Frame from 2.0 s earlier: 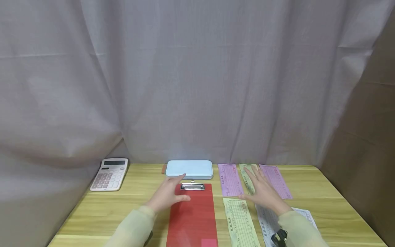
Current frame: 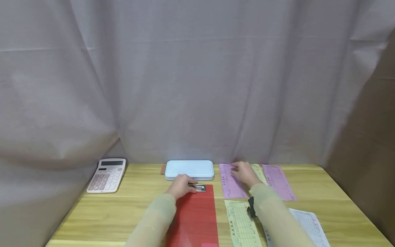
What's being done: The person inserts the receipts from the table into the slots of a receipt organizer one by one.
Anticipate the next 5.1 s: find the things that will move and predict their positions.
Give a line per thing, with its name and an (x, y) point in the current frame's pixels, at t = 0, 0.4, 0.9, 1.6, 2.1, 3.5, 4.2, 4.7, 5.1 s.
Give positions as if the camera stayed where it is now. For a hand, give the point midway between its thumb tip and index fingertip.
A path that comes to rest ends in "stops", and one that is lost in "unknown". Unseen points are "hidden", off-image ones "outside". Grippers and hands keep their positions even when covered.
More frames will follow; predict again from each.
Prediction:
pink paper receipt: (231, 181) (233, 182) (232, 183) (232, 183) (231, 181) (224, 198) (207, 202) (199, 205) (197, 203)
right hand: (237, 168) (235, 169) (236, 169) (239, 165) (246, 165) (246, 189) (229, 196) (222, 197) (218, 196)

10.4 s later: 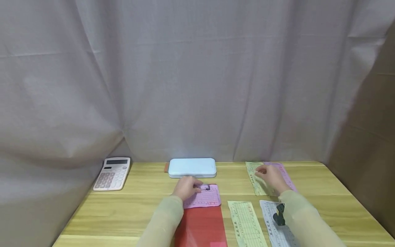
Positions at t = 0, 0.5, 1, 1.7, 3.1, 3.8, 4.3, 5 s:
yellow paper receipt: (258, 180) (258, 180) (257, 179) (255, 179) (242, 172) (246, 172) (245, 175) (239, 181)
right hand: (261, 172) (259, 171) (259, 166) (259, 165) (260, 163) (266, 166) (267, 171) (261, 178)

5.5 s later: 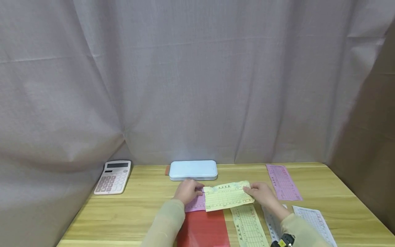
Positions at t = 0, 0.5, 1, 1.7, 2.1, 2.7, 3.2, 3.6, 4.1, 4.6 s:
yellow paper receipt: (228, 196) (217, 205) (207, 206) (203, 206) (203, 207) (203, 206) (203, 200) stops
right hand: (251, 190) (239, 199) (230, 199) (222, 202) (222, 202) (221, 202) (220, 201) (220, 200) (220, 199) (224, 202)

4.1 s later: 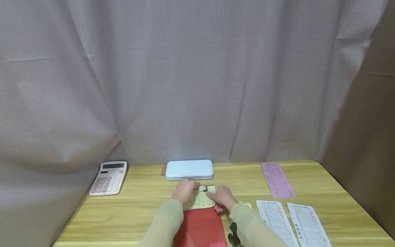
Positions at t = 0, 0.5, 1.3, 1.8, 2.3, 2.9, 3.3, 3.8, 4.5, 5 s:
pink paper receipt: (278, 180) (278, 180) (278, 180) (278, 180) (278, 180) (278, 180) (278, 180) (273, 179) (269, 178) (269, 178)
right hand: (216, 198) (220, 200) (237, 191) (260, 186) (278, 177) (285, 169) (283, 167) (277, 167) (281, 168) (283, 168)

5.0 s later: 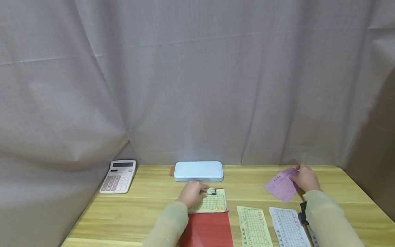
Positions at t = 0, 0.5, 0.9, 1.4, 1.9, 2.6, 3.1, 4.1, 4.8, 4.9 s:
pink paper receipt: (283, 185) (284, 186) (281, 182) (267, 181) (250, 188) (236, 202) (226, 207) (209, 206) stops
right hand: (300, 173) (303, 174) (302, 175) (291, 177) (275, 183) (261, 196) (250, 201) (230, 201) (227, 202) (226, 202)

